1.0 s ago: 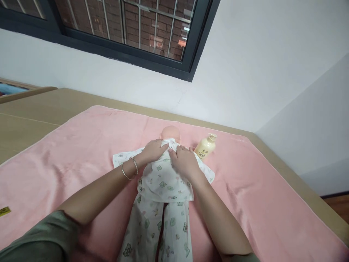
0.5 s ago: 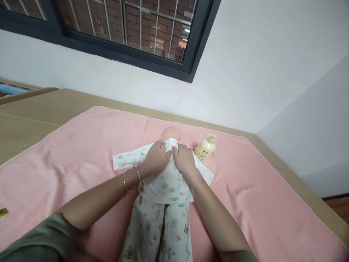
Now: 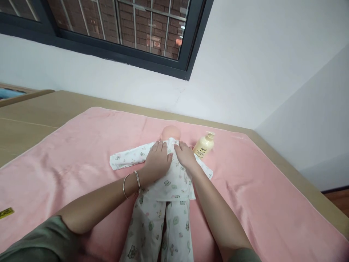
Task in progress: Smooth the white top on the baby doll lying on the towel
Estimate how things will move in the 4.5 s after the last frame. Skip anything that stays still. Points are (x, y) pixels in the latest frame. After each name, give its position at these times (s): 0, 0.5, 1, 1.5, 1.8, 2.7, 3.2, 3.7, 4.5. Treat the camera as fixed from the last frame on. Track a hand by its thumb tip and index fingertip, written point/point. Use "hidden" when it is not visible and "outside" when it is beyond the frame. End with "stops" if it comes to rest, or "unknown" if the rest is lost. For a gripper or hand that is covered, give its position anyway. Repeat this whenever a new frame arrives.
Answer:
white patterned baby top: (169, 173) (165, 171) (167, 170) (165, 170) (166, 171) (177, 174) stops
left hand: (169, 152)/(166, 143) (166, 145)/(163, 142) (165, 148)/(165, 142) (160, 149)/(161, 139) (164, 153)/(164, 140) (192, 207)/(194, 203) (194, 122)/(199, 127) (178, 129)/(194, 130) (137, 112)/(158, 108)
right hand: (175, 144)/(177, 142) (170, 149)/(176, 144) (174, 144)/(177, 139) (167, 150)/(167, 140) (170, 150)/(169, 139) (224, 133)/(220, 124) (211, 141)/(209, 128) (170, 153)/(178, 131) (123, 194)/(147, 146)

